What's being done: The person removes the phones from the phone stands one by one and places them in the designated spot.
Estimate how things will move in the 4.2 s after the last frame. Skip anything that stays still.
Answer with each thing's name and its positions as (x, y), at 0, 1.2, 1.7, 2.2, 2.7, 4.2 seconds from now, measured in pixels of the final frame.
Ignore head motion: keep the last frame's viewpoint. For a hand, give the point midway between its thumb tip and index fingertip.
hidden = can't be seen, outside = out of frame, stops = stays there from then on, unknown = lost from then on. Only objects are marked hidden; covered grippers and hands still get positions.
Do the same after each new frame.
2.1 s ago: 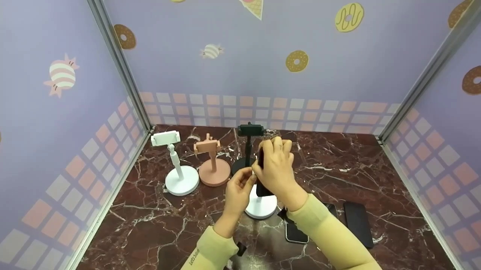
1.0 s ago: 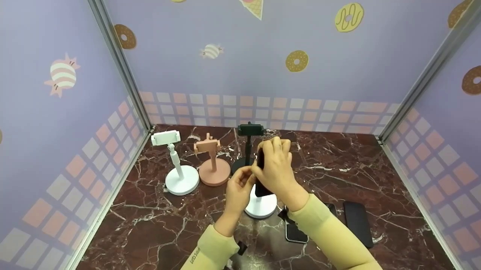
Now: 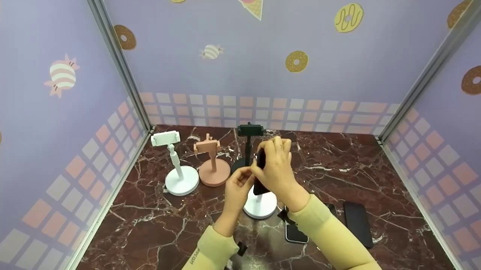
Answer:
black smartphone: (262, 170) (292, 156) (304, 162) (314, 172) (340, 188) (382, 223)
white phone stand with round base: (261, 197) (264, 192) (265, 192) (266, 189) (278, 174) (284, 162)
left hand: (252, 169) (263, 178) (262, 177) (266, 174) (276, 162) (283, 152)
right hand: (256, 152) (293, 137) (306, 143) (316, 154) (343, 167) (374, 203)

